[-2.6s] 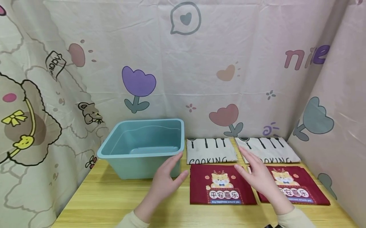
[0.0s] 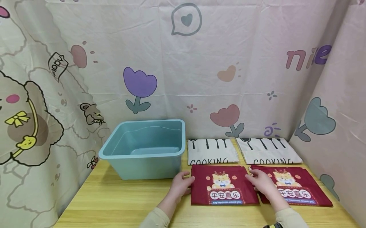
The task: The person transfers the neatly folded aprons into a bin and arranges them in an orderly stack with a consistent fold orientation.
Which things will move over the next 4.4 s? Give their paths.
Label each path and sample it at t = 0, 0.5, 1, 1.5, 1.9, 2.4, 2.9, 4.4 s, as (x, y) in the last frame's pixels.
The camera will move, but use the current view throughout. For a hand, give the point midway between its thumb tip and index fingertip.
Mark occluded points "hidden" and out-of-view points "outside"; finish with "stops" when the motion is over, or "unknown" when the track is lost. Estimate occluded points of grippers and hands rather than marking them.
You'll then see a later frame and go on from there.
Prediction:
folded red apron: (223, 184) (223, 184) (223, 182) (229, 174) (235, 168) (231, 158) (210, 149) (158, 129)
left hand: (189, 176) (189, 179) (190, 176) (192, 167) (197, 160) (192, 149) (171, 140) (119, 124)
right hand: (246, 175) (246, 176) (245, 175) (253, 168) (258, 161) (257, 150) (239, 141) (182, 120)

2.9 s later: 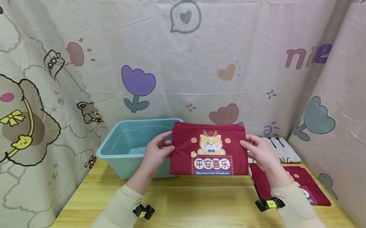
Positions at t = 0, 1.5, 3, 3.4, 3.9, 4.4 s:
folded red apron: (209, 149) (156, 129) (154, 150) stops
left hand: (170, 139) (117, 123) (111, 131) (116, 135) (124, 135) (133, 140)
right hand: (238, 141) (181, 120) (171, 123) (173, 125) (181, 132) (193, 139)

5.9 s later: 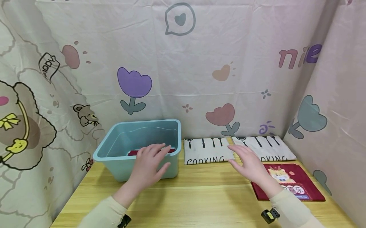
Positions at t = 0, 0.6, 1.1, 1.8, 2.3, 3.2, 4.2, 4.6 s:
folded red apron: (285, 181) (285, 181) (285, 181) (283, 181) (270, 181) (240, 182) (233, 183) (233, 182)
left hand: (166, 158) (180, 161) (193, 164) (204, 167) (205, 167) (195, 168) (194, 171) (194, 172)
right hand: (226, 154) (245, 163) (256, 172) (260, 179) (248, 181) (222, 181) (230, 172) (242, 170)

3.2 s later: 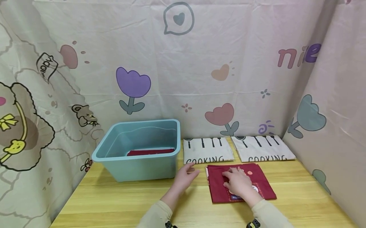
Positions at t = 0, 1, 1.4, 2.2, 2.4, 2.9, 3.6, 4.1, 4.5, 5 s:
folded red apron: (240, 182) (233, 183) (232, 182) (233, 183) (234, 183) (234, 182) (233, 183) (233, 182) (232, 179) (232, 171)
left hand: (194, 168) (193, 171) (194, 172) (197, 173) (198, 173) (198, 174) (200, 177) (199, 177) (198, 171) (196, 165)
right hand: (222, 181) (230, 171) (241, 170) (256, 171) (255, 173) (255, 175) (254, 174) (253, 172) (253, 169) (253, 162)

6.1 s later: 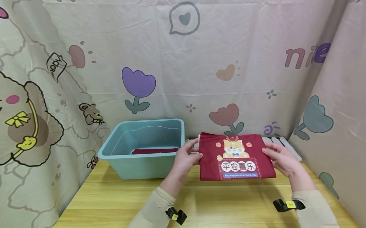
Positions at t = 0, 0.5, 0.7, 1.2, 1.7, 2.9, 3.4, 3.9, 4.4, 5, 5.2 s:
folded red apron: (236, 157) (224, 149) (217, 147) (199, 143) (185, 141) (155, 137) (149, 134) (147, 134) (155, 153) stops
left hand: (198, 147) (185, 138) (178, 137) (160, 133) (146, 130) (120, 125) (113, 124) (111, 124) (109, 130) (122, 131) (124, 131)
right hand: (260, 147) (250, 139) (243, 136) (225, 131) (211, 129) (182, 123) (175, 121) (171, 121) (174, 122) (179, 126) (182, 128)

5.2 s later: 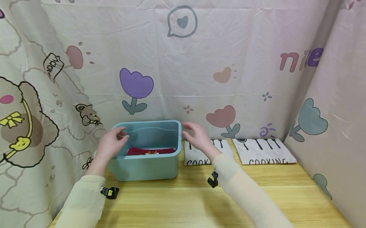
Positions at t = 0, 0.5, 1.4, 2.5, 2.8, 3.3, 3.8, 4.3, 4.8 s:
folded white cooking apron: (204, 154) (204, 154) (204, 154) (208, 153) (209, 156) (212, 160) (215, 166) (217, 169) (219, 173)
left hand: (121, 132) (128, 135) (141, 143) (155, 150) (164, 152) (176, 154) (187, 159) (192, 164) (189, 167)
right hand: (179, 129) (185, 134) (198, 153) (204, 163) (204, 166) (207, 172) (211, 178) (213, 183) (216, 185)

